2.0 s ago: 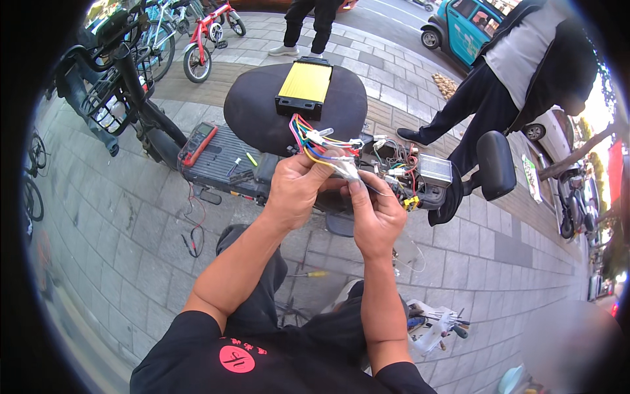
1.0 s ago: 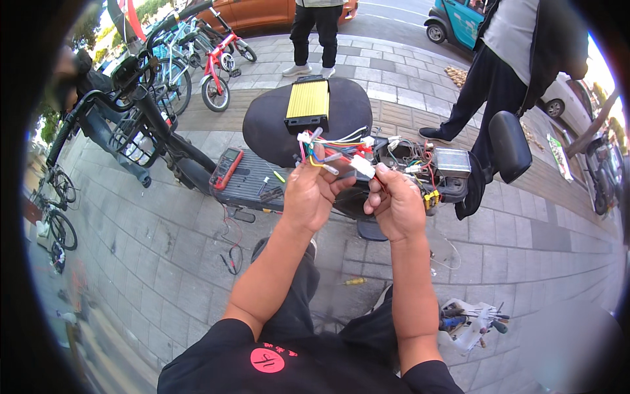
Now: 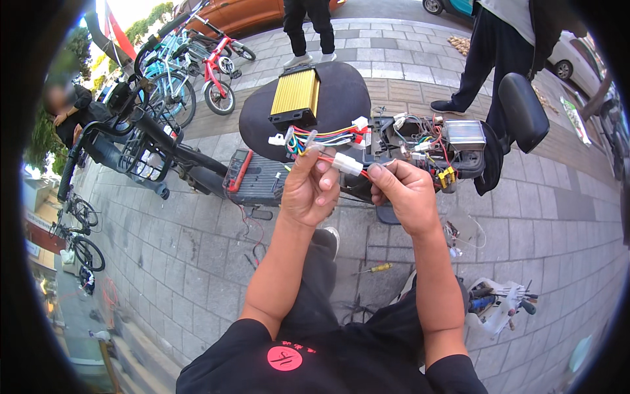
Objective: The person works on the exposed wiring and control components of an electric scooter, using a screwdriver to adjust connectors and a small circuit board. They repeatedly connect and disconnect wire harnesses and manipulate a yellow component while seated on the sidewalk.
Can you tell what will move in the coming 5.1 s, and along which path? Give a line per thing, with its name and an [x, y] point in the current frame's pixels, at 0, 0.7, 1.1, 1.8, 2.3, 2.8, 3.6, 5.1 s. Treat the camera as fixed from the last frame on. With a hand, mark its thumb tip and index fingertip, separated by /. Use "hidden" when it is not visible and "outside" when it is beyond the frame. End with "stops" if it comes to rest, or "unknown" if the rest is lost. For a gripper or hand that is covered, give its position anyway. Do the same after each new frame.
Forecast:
left hand: [305, 147]/[319, 156] [322, 162]/[328, 153] [318, 164]/[327, 149] [320, 165]/[324, 148] [317, 165]/[318, 150] [316, 168]/[321, 149] [334, 169]/[345, 154] [335, 163]/[339, 151]
right hand: [374, 167]/[376, 183] [379, 176]/[374, 181] [379, 186]/[375, 177] [374, 168]/[369, 171] [377, 165]/[373, 169] [381, 171]/[376, 165] [379, 170]/[374, 166] [363, 190]/[366, 174]

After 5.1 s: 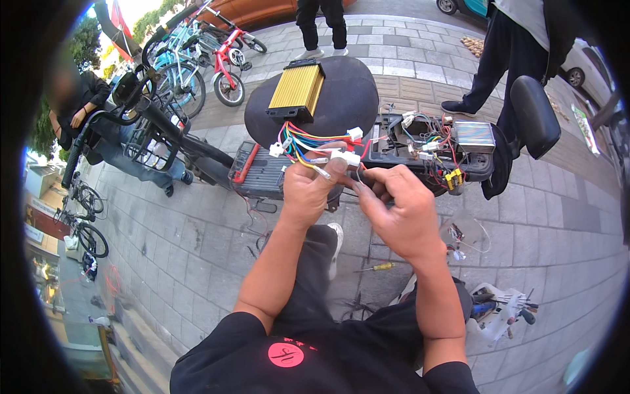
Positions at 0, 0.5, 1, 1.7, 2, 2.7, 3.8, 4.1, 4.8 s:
left hand: [339, 159]/[345, 147] [336, 162]/[343, 151] [333, 161]/[345, 163] [338, 169]/[340, 159] [319, 161]/[325, 148] [282, 149]/[316, 150] [358, 175]/[361, 170] [358, 170]/[360, 168] [364, 165]/[368, 164]
right hand: [367, 188]/[371, 172] [373, 185]/[375, 170] [365, 173]/[356, 178] [382, 159]/[373, 158] [386, 155]/[377, 160] [386, 166]/[378, 168] [466, 180]/[463, 178] [468, 181]/[470, 169] [459, 177]/[458, 178]

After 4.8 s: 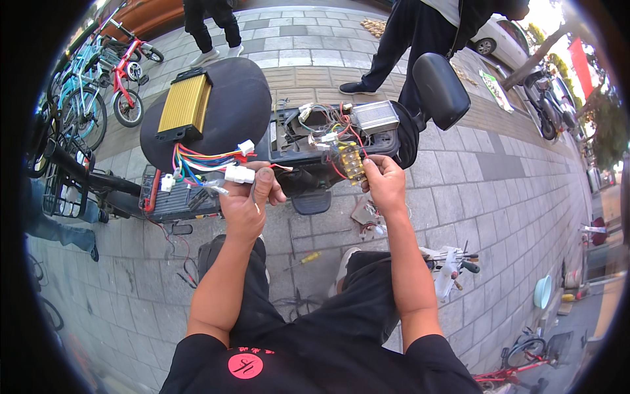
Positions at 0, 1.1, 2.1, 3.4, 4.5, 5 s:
left hand: [265, 171]/[269, 168] [266, 169]/[269, 164] [318, 180]/[324, 179] [218, 250]/[226, 239] unknown
right hand: [365, 160]/[364, 161] [375, 154]/[372, 157] [368, 158]/[365, 161] [375, 160]/[368, 164] [370, 164]/[366, 173] [374, 156]/[368, 160]

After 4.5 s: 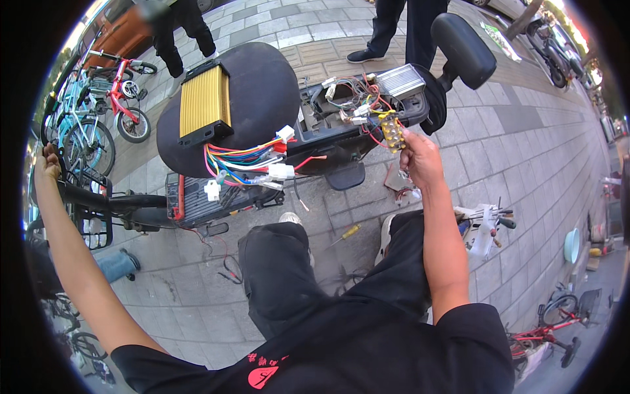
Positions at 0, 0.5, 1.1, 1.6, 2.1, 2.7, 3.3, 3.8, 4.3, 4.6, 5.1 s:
yellow terminal block: [392, 132] [394, 120] [388, 115] [389, 115] [379, 120] [390, 127] [386, 128] [383, 128] [378, 136] [383, 138] [384, 129]
T-handle socket wrench: [346, 211] [346, 211] [346, 211] [346, 211] [346, 211] [346, 211] [346, 211] [346, 211] [347, 218] [348, 222] [349, 230]
right hand: [405, 130]/[402, 140] [408, 121]/[402, 126] [402, 118]/[395, 120] [403, 120]/[395, 121] [407, 125]/[398, 130] [406, 131]/[398, 141] [451, 207]/[445, 211] [402, 211]/[400, 208] [341, 217]/[341, 215] [339, 217]/[338, 216] [340, 238]/[341, 230]

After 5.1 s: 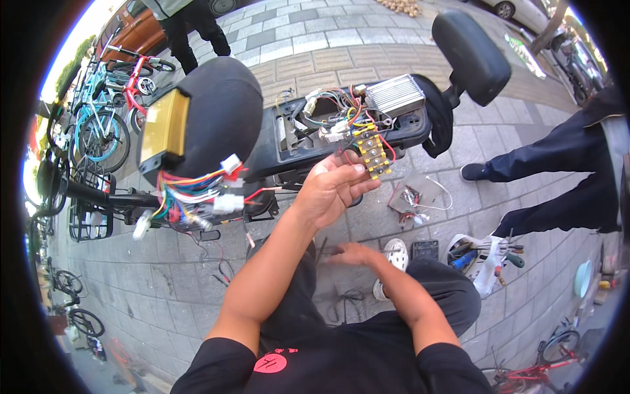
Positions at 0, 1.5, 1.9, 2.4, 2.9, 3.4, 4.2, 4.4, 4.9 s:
T-handle socket wrench: [340, 252] [450, 265] [427, 256] [424, 249] [419, 252] [417, 247] [420, 235] [417, 240] [406, 240]
left hand: [357, 164]/[362, 156] [374, 163]/[372, 153] [374, 164]/[372, 153] [374, 165]/[375, 152] [375, 168]/[378, 149] [375, 165]/[377, 149] [374, 155]/[371, 144] [371, 153]/[373, 142] [370, 149]/[378, 145]
right hand: [328, 260]/[333, 250] [461, 314]/[448, 308] [449, 306]/[430, 303] [447, 301]/[428, 299] [443, 300]/[420, 294] [436, 298]/[418, 292] [441, 280]/[425, 283] [438, 287]/[420, 289] [428, 282]/[410, 283]

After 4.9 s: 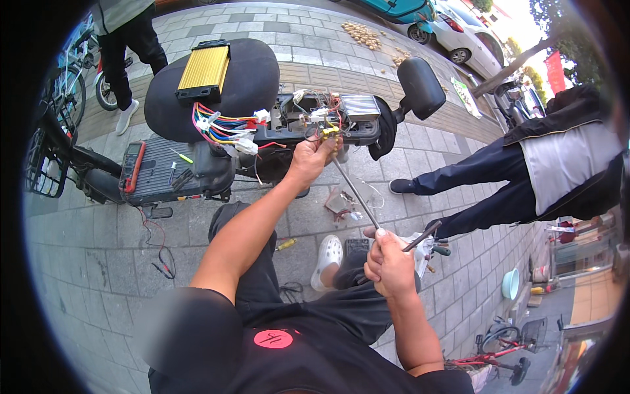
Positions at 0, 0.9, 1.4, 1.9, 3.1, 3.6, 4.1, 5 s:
T-handle socket wrench: [361, 203] [372, 200] [373, 213] [371, 200] [364, 205] [366, 216] [311, 242] [313, 215]
left hand: [333, 140]/[338, 139] [329, 144]/[335, 144] [330, 149]/[339, 146] [334, 155]/[344, 143] [337, 155]/[343, 143] [335, 157]/[341, 143] [328, 161]/[338, 138] [335, 156]/[342, 142]
right hand: [383, 230]/[368, 233] [408, 248]/[388, 219] [385, 228]/[383, 229] [385, 225]/[387, 226] [371, 226]/[374, 230] [379, 240]/[378, 240] [311, 254]/[312, 257] [339, 158]/[343, 169]

